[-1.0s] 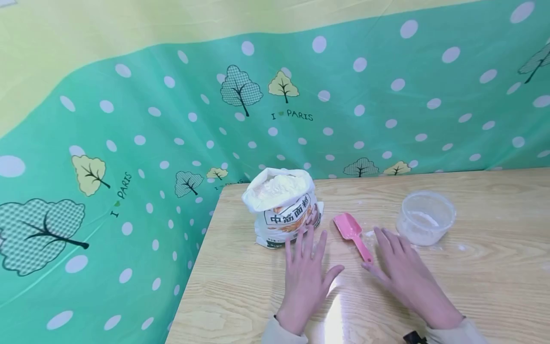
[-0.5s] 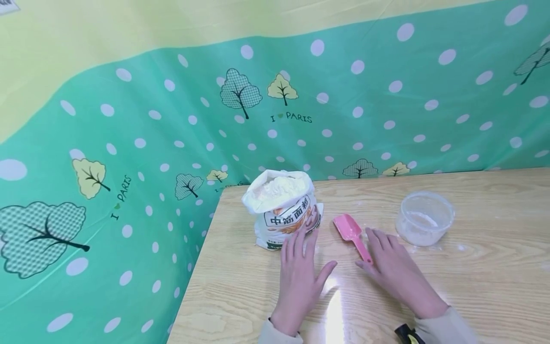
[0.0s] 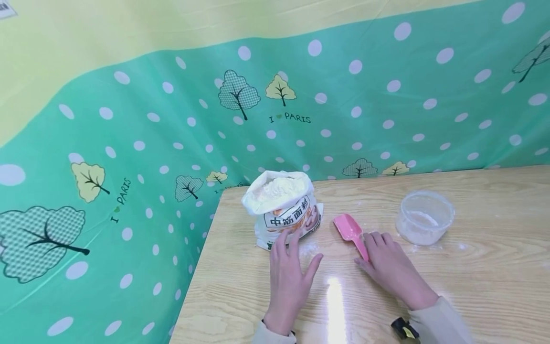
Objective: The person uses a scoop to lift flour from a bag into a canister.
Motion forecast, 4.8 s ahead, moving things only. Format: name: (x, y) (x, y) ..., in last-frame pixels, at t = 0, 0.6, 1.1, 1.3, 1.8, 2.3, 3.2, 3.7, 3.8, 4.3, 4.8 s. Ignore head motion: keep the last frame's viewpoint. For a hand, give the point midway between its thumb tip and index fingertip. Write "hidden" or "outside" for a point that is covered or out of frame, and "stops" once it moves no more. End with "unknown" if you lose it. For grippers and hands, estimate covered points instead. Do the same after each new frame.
pink plastic scoop: (352, 234) (351, 232) (350, 231) (349, 231) (348, 232) (350, 236) (352, 226) (352, 213) (351, 211) (349, 201) (342, 194)
left hand: (308, 243) (282, 238) (269, 230) (267, 228) (268, 226) (267, 224) stops
right hand: (358, 251) (361, 247) (361, 243) (360, 242) (361, 240) (361, 243) (365, 235) (367, 224) (368, 222) (362, 211) (353, 197)

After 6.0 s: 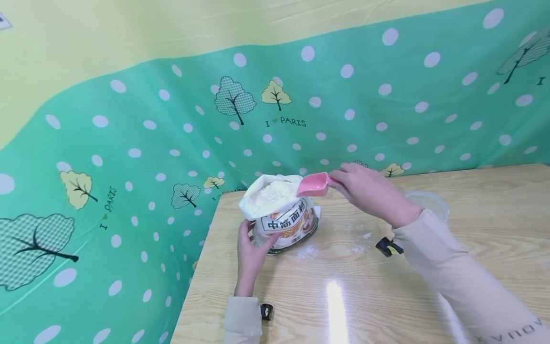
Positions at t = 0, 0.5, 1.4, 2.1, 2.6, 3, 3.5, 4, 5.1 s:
pink plastic scoop: (317, 184) (311, 184) (299, 182) (294, 184) (290, 186) (284, 188) (283, 189) (282, 191) (286, 189)
right hand: (328, 186) (320, 184) (305, 180) (296, 183) (292, 187) (286, 190) (281, 194) (277, 192) (284, 190)

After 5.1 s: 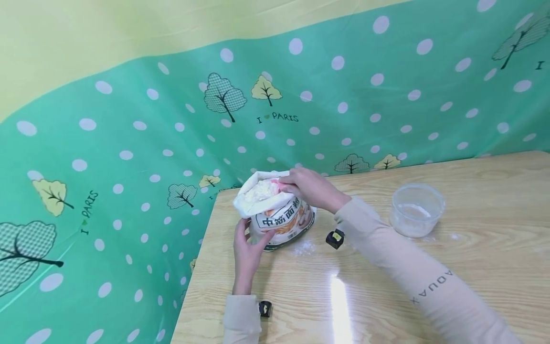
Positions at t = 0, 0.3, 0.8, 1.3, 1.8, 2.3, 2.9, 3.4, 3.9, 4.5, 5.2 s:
pink plastic scoop: (278, 185) (275, 187) (275, 185) (278, 181) (282, 180) (289, 178) (299, 177) (311, 175) (322, 174) (337, 174) (360, 174)
right hand: (276, 187) (277, 185) (280, 179) (286, 175) (291, 173) (297, 172) (311, 172) (324, 172) (335, 172) (351, 173) (376, 174)

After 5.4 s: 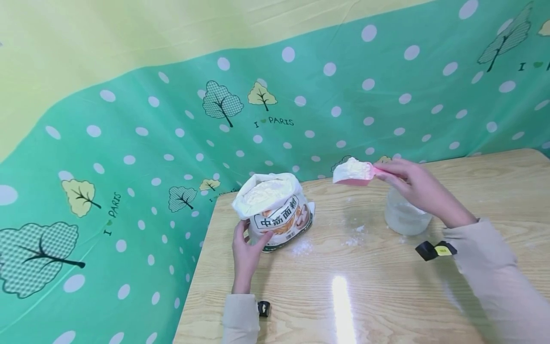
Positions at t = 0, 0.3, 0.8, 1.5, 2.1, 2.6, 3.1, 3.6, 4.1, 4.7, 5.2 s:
pink plastic scoop: (358, 173) (369, 173) (385, 174) (414, 181) (427, 189) (435, 191) stops
right hand: (376, 173) (387, 174) (404, 176) (436, 182) (452, 189) (461, 192) (458, 193) (460, 193) (458, 191) (454, 192) (451, 191)

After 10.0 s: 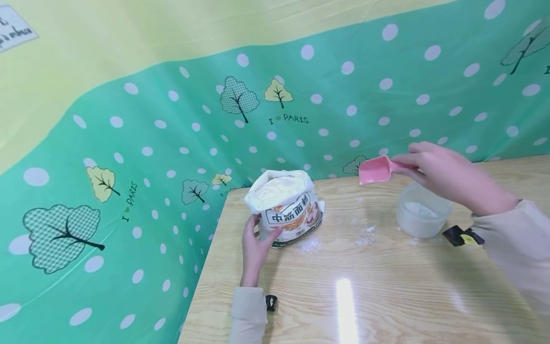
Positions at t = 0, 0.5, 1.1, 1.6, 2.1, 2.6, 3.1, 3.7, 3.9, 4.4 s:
pink plastic scoop: (380, 170) (357, 167) (329, 167) (315, 168) (304, 174) (299, 174) (295, 174) (292, 177) (290, 177) (286, 179)
right hand: (393, 170) (369, 168) (339, 167) (323, 168) (310, 173) (304, 172) (301, 174) (298, 176) (296, 176) (291, 179)

